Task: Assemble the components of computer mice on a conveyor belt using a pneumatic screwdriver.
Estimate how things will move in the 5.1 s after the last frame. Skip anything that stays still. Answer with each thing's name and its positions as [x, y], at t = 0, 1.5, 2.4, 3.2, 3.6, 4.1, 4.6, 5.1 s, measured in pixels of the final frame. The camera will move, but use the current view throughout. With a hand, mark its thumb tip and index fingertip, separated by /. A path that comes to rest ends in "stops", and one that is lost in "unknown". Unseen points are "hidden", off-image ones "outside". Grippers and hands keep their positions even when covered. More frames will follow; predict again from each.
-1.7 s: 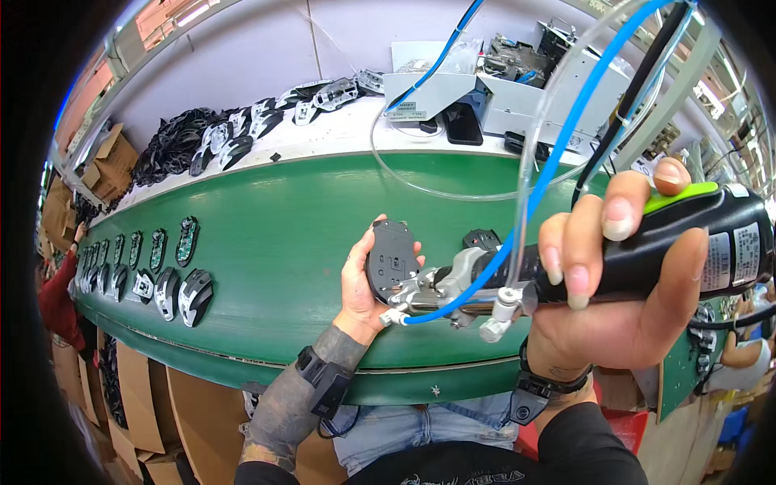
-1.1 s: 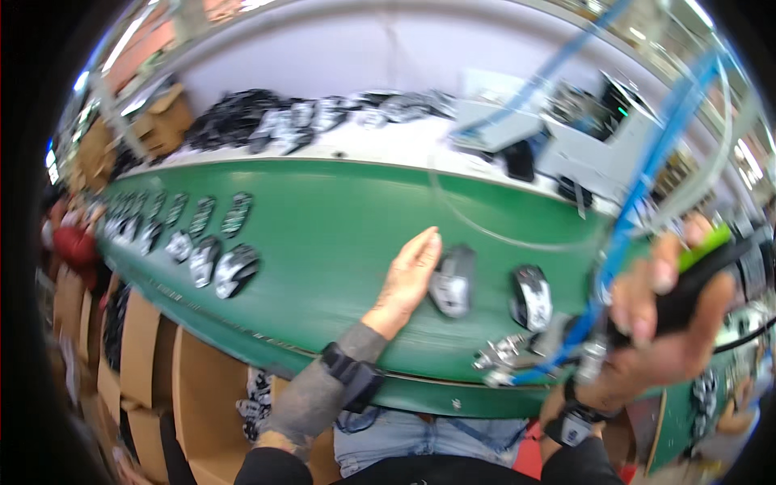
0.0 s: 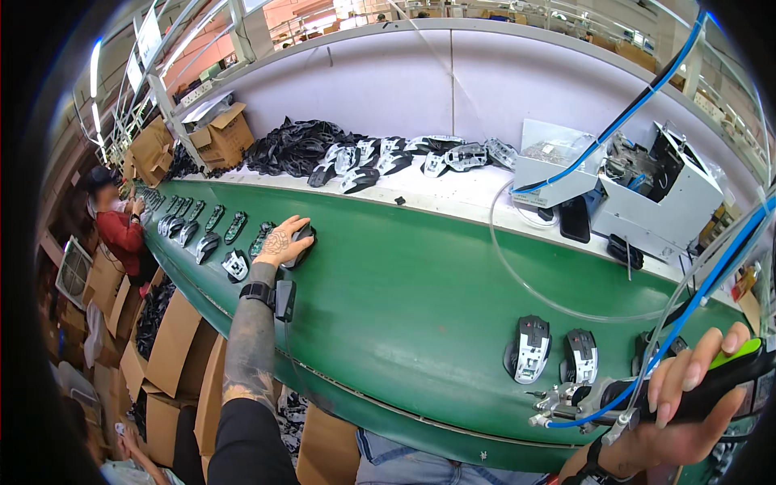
black pneumatic screwdriver: [685, 388] [649, 379] [707, 356] [674, 370] [672, 369] [679, 379] [675, 379] [684, 374]
black and silver computer mouse: hidden [268, 245] [443, 286] [502, 331] [501, 332] [503, 330] [500, 332] [482, 318]
left hand: [311, 239]/[307, 218] [281, 241]/[277, 224] [424, 251]/[438, 239] [480, 308]/[497, 280] [480, 303]/[497, 282] [485, 297]/[499, 286] [483, 304]/[501, 297] [470, 287]/[480, 280]
right hand: [737, 387]/[730, 339] [725, 420]/[708, 331] [754, 360]/[742, 302] [749, 361]/[712, 284] [749, 360]/[712, 285] [753, 380]/[728, 302] [743, 391]/[720, 309] [755, 357]/[719, 283]

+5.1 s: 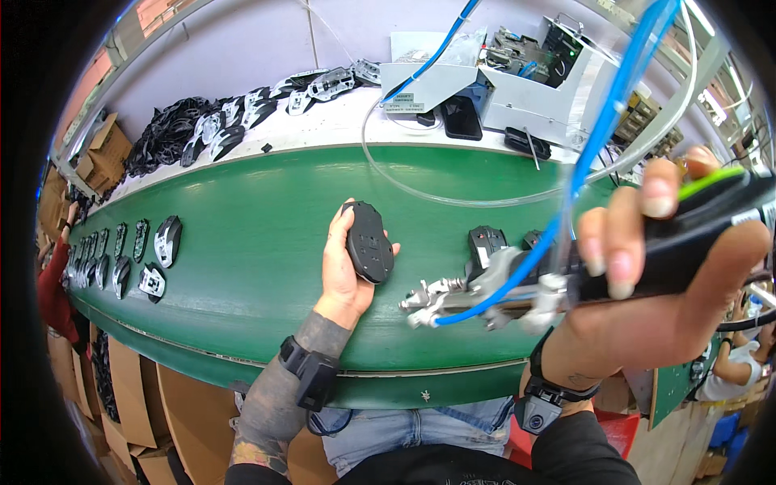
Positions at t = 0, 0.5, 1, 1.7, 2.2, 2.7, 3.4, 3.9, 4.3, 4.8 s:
black pneumatic screwdriver: [649, 252] [648, 213] [663, 218] [665, 224] [684, 233] [670, 245] [652, 253] [631, 245] [660, 251] [656, 235]
black and silver computer mouse: [167, 241] [167, 241] [167, 241] [167, 241] [167, 241] [167, 241] [167, 241] [167, 241] [167, 241] [324, 242]
black and silver computer mouse: [369, 242] [403, 266] [399, 264] [415, 281] [404, 261] stops
black and silver computer mouse: [152, 281] [152, 281] [152, 281] [152, 281] [152, 281] [169, 290] [150, 235] [153, 236] stops
left hand: [349, 213]/[361, 202] [384, 231]/[412, 217] [385, 229]/[404, 216] [401, 240]/[433, 232] [318, 218]/[324, 207] [179, 281]/[164, 264] [156, 241]/[140, 222] [164, 234]/[154, 217] [189, 217]/[184, 205] [316, 199]/[343, 192]
right hand: [755, 219]/[665, 118] [736, 208]/[680, 135] [759, 222]/[697, 139] [759, 228]/[701, 140] [772, 245]/[724, 151] [742, 244]/[697, 156] [757, 295]/[713, 183] [746, 288]/[693, 166] [750, 281]/[701, 169] [735, 243]/[693, 158]

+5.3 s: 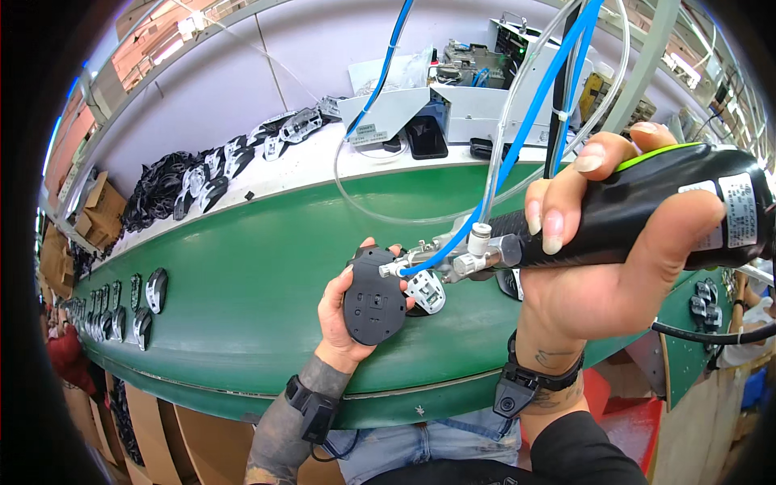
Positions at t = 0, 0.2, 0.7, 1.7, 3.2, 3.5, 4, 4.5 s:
black pneumatic screwdriver: [612, 221] [599, 220] [624, 237] [619, 253] hidden [592, 256] [597, 238] [594, 234]
black and silver computer mouse: [373, 296] [372, 297] [367, 289] [339, 271] [362, 276] [365, 258] [393, 267] [393, 267]
black and silver computer mouse: [156, 290] [156, 290] [156, 290] [156, 290] [156, 290] [156, 290] [156, 290] [182, 280]
left hand: [350, 269]/[374, 241] [348, 272]/[374, 242] [349, 257]/[368, 240] [317, 246]/[333, 225] [336, 252]/[352, 230] [381, 263]/[359, 234] [339, 255]/[321, 231] [200, 282]/[188, 262]
right hand: [718, 225]/[635, 115] [720, 220]/[629, 111] [748, 258]/[653, 120] [751, 247]/[642, 111] unknown

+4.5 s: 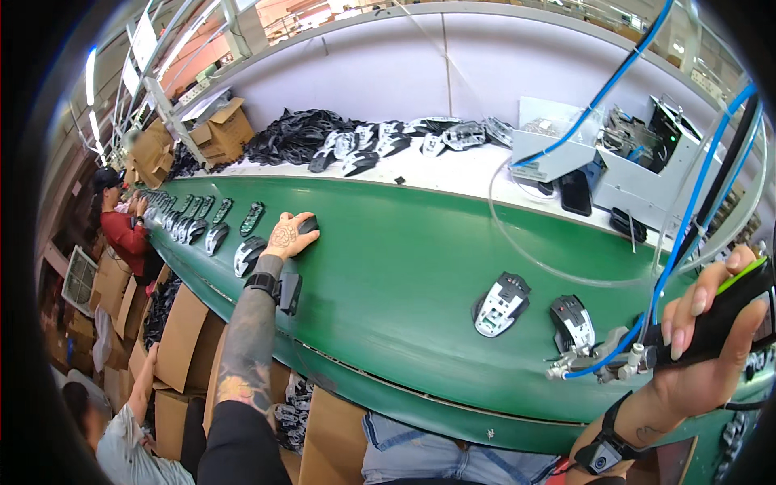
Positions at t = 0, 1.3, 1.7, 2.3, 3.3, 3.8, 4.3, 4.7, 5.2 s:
black pneumatic screwdriver: [709, 325] [719, 323] [735, 338] [719, 313] [697, 328] [707, 332] [686, 320] [661, 306] [707, 319]
black and silver computer mouse: [302, 228] [518, 336] [492, 301] [502, 320] [487, 301] [458, 277] [476, 290] [474, 289] [505, 299]
left hand: [315, 237]/[309, 214] [513, 334]/[527, 290] [482, 265]/[496, 254] [495, 286]/[516, 268] [485, 287]/[497, 263] [461, 257]/[459, 239] [473, 269]/[489, 246] [488, 280]/[488, 251] [468, 289]/[461, 252]

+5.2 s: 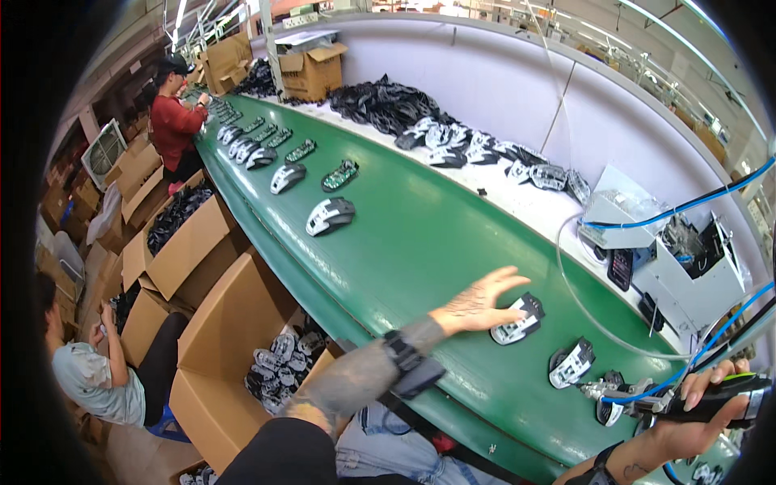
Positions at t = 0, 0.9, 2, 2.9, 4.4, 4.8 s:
black pneumatic screwdriver: [703, 400] [695, 384] [718, 405] [711, 402] [710, 396] [706, 406]
black and silver computer mouse: [330, 216] [345, 175] [564, 339] [563, 364] [561, 346] [548, 325]
left hand: [517, 316]/[522, 280] [355, 184]/[346, 162] [544, 308]/[554, 301] [556, 347]/[571, 332] [551, 321]/[561, 306] [530, 296]/[543, 286]

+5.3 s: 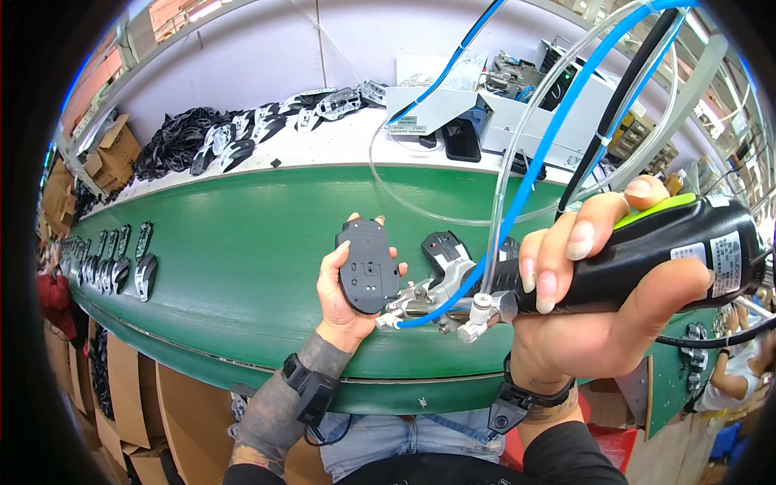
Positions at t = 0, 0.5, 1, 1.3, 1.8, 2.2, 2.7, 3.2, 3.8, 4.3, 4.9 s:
black pneumatic screwdriver: [612, 264] [640, 281] [617, 284] [608, 277] [671, 276] [636, 265] [618, 248] [622, 236] [632, 253] [622, 247] [635, 235]
black and silver computer mouse: [367, 266] [365, 263] [382, 267] [385, 266] [379, 263] [381, 281] stops
black and silver computer mouse: [145, 276] [145, 276] [145, 276] [145, 276] [145, 276] [145, 276] [146, 270] [147, 237] [165, 255] [276, 344] [309, 295]
left hand: [345, 244]/[362, 216] [348, 240]/[356, 221] [363, 246]/[376, 225] [367, 249]/[378, 226] [398, 278]/[387, 243] [354, 260]/[335, 230] [171, 263]/[150, 252] [166, 238]/[151, 227] [217, 245]/[201, 224] [399, 267]/[392, 228] [369, 228]/[386, 216]
right hand: [711, 289]/[632, 173] [726, 307]/[678, 191] [719, 322]/[644, 188] [715, 324]/[634, 197] [704, 302]/[636, 215] [678, 257]/[636, 198] [666, 221]/[629, 182] [690, 236]/[631, 163] [687, 238]/[629, 176] [650, 224]/[607, 168] [708, 234]/[662, 160]

